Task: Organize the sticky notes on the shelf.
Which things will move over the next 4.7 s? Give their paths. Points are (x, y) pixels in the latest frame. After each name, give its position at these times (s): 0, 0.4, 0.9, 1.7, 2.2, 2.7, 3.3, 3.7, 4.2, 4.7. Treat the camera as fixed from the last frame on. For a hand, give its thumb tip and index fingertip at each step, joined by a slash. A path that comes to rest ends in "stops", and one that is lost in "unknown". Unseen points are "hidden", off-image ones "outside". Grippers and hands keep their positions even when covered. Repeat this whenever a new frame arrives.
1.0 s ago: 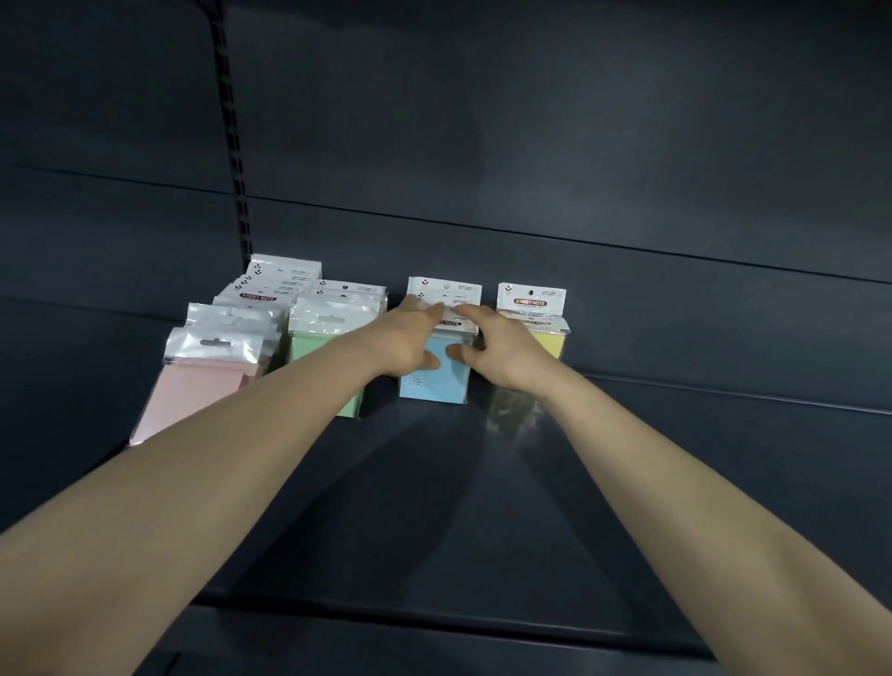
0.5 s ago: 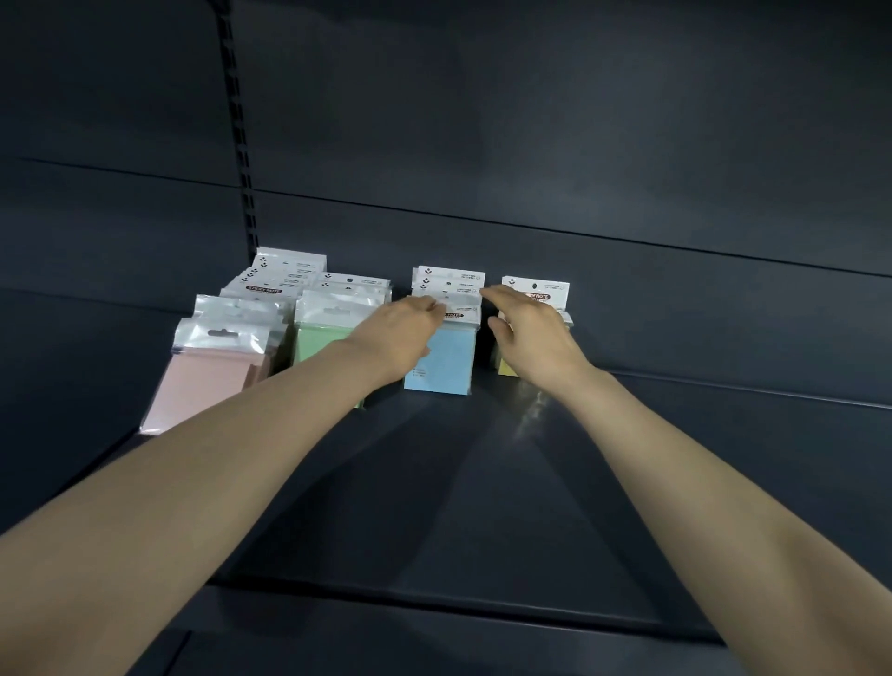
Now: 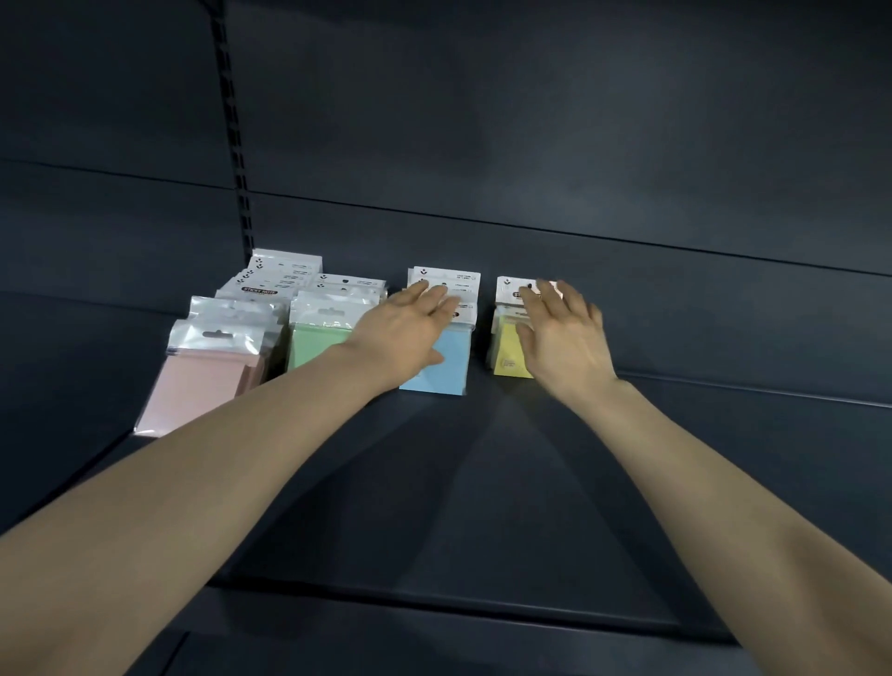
stack of pink sticky note packs: (215, 357) (215, 357) (215, 357) (215, 357) (215, 357) (215, 357) (207, 344) (212, 335) (194, 336) (206, 338)
stack of green sticky note packs: (326, 332) (326, 332) (326, 332) (333, 341) (337, 340) (303, 333) stops
left hand: (442, 343)/(453, 281) (436, 338)/(450, 282) (325, 351)/(325, 266) (319, 362)/(332, 296) (317, 328)/(334, 288) (199, 380)/(221, 285) (182, 389)/(201, 299) (190, 374)/(184, 278) (189, 368)/(171, 273) (189, 390)/(212, 311)
right hand: (528, 331)/(532, 299) (533, 342)/(538, 310) (436, 316)/(454, 277) (352, 350)/(367, 300) (357, 330)/(366, 295) (274, 344)/(305, 289) (217, 386)/(237, 314) (256, 320)/(262, 299) (227, 354)/(243, 296) (201, 369)/(240, 274)

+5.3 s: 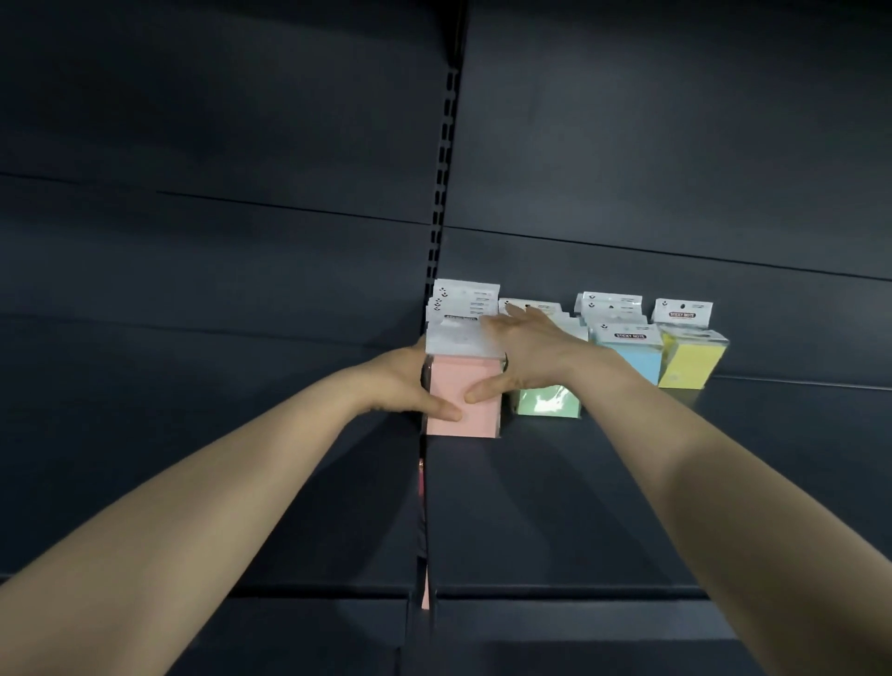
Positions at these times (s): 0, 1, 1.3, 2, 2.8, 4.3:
left hand: (459, 422)/(455, 353) (472, 407)/(474, 301) (478, 408)/(489, 326) (495, 418)/(507, 332) (554, 398)/(572, 349) (512, 422)/(517, 353)
right hand: (467, 401)/(482, 315) (533, 327)/(531, 297) (542, 397)/(544, 338) (559, 389)/(553, 335) (627, 398)/(628, 346) (604, 422)/(601, 373)

